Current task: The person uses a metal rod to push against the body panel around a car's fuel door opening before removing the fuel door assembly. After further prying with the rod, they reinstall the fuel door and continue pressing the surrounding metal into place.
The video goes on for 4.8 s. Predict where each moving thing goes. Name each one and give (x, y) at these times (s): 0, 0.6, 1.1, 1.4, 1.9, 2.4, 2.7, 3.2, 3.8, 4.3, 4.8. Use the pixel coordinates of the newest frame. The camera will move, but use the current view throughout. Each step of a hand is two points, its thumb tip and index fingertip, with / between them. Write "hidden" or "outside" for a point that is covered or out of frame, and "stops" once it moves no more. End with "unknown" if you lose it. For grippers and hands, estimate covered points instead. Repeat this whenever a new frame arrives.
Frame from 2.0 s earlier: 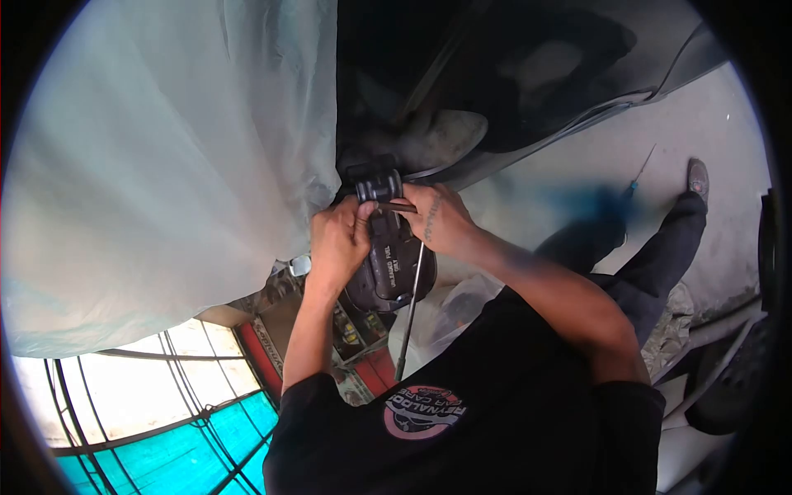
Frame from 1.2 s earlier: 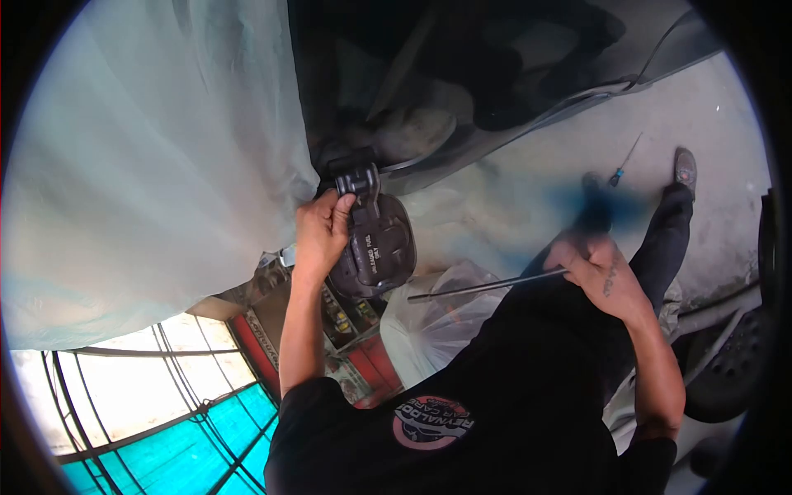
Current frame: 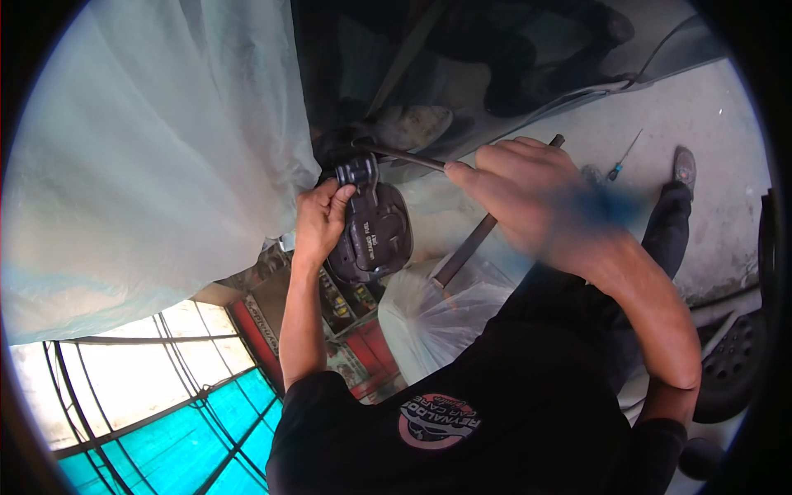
metal T-handle socket wrench: (436, 165) (402, 155) (394, 144) (418, 166) (433, 182) (412, 172) (412, 162) (403, 147) (403, 163) (415, 159) (408, 141)
right hand: (486, 200)/(468, 173) (461, 178)/(434, 161) (406, 136)/(454, 181) (431, 148)/(467, 206) (484, 229)/(459, 196) (462, 199)/(470, 197) (463, 184)/(430, 164) (420, 155)/(440, 170) (441, 164)/(460, 198) (473, 192)/(457, 176) (464, 156)/(461, 151)

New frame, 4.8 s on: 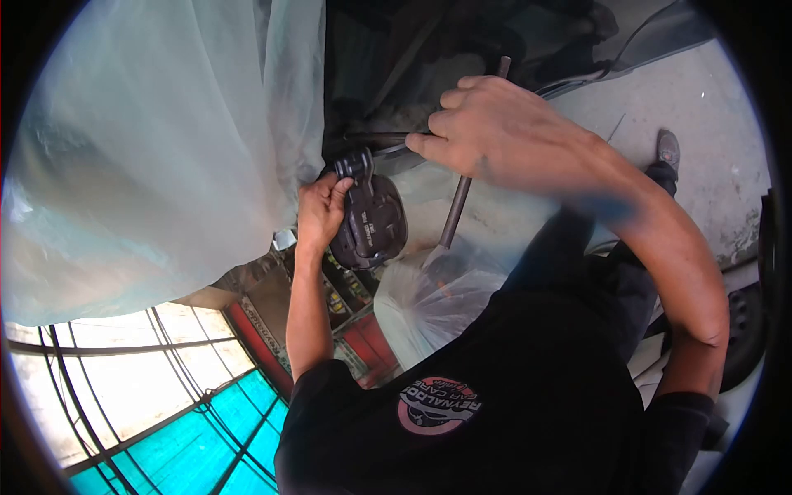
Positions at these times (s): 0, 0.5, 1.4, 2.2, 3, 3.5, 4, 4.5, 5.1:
metal T-handle socket wrench: (403, 136) (396, 139) (520, 281) (441, 231) (443, 204) (459, 180) (467, 164) (455, 174) (463, 172)
black hinged fuel door: (368, 220) (368, 221) (370, 226) (348, 192) (360, 167) (360, 161) stops
left hand: (350, 177)/(336, 193) (352, 177)/(335, 192) (336, 233)/(342, 210) (283, 205)/(268, 199) (320, 188)/(314, 162) (284, 215)/(274, 200) (302, 195)/(283, 196) (303, 201)/(285, 198) (260, 216)/(258, 203)
right hand: (452, 147)/(449, 143) (450, 165)/(447, 158) (567, 322)/(578, 311) (446, 226)/(447, 159) (453, 193)/(445, 119) (450, 184)/(443, 119) (449, 179)/(451, 111) (433, 191)/(439, 123) unknown

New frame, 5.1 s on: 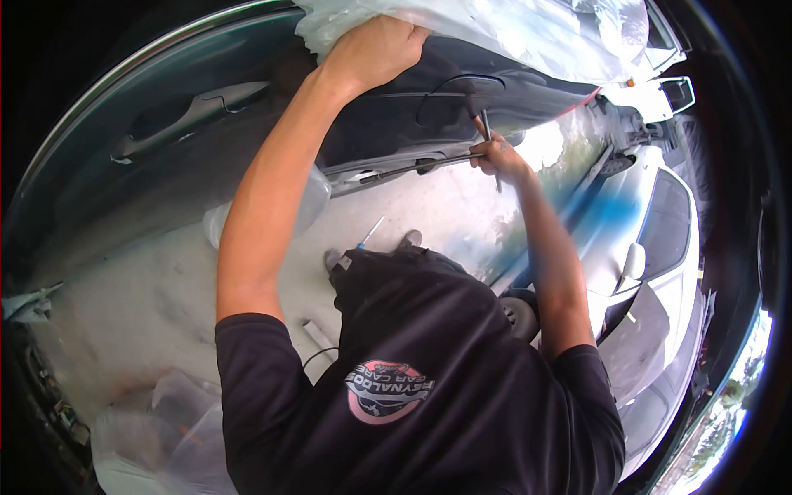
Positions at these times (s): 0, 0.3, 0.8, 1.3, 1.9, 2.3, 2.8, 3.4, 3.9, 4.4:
metal T-handle socket wrench: (445, 160) (445, 161) (443, 159) (456, 164) (543, 190) (528, 132) (503, 120) (485, 127) (489, 126) (510, 111)
black hinged fuel door: (460, 100) (460, 100) (460, 100) (465, 99) (458, 161) (419, 154) (408, 152) stops
left hand: (429, 32)/(426, 26) (417, 41)/(417, 23) (415, 45)/(413, 31) (454, 57)/(456, 49) (492, 137)/(487, 131) (468, 138)/(463, 129) (484, 130)/(474, 133) (473, 119)/(471, 124) (468, 115)/(468, 120) (538, 121)/(528, 116)

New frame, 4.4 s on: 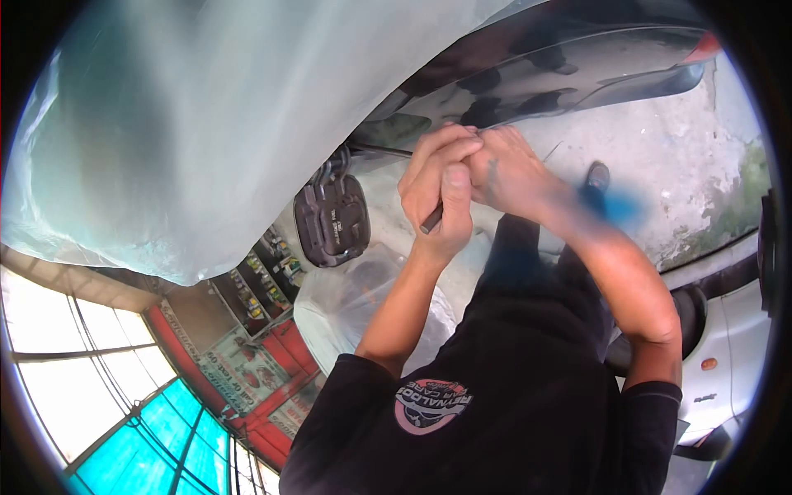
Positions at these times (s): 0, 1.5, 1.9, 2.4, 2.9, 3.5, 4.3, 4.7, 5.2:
metal T-handle socket wrench: (406, 153) (414, 143) (406, 147) (416, 163) (403, 148) (432, 150) (402, 391) (380, 425) (548, 338)
black hinged fuel door: (332, 219) (332, 219) (332, 219) (332, 219) (332, 219) (332, 219) (373, 181) (364, 136) (378, 114)
left hand: (462, 166)/(469, 139) (473, 152)/(493, 139) (467, 157)/(482, 146) (426, 171)/(467, 139) (419, 115)/(459, 141) (395, 238)/(377, 198) (346, 229)/(330, 203) (371, 180)/(381, 177) (405, 167)/(420, 160)
right hand: (461, 168)/(469, 166) (463, 169)/(469, 167) (458, 168)/(462, 166) (452, 160)/(449, 152) (452, 151)/(453, 147) (462, 162)/(461, 143) (437, 439)/(463, 414) (425, 457)/(443, 442) (548, 387)/(561, 373)

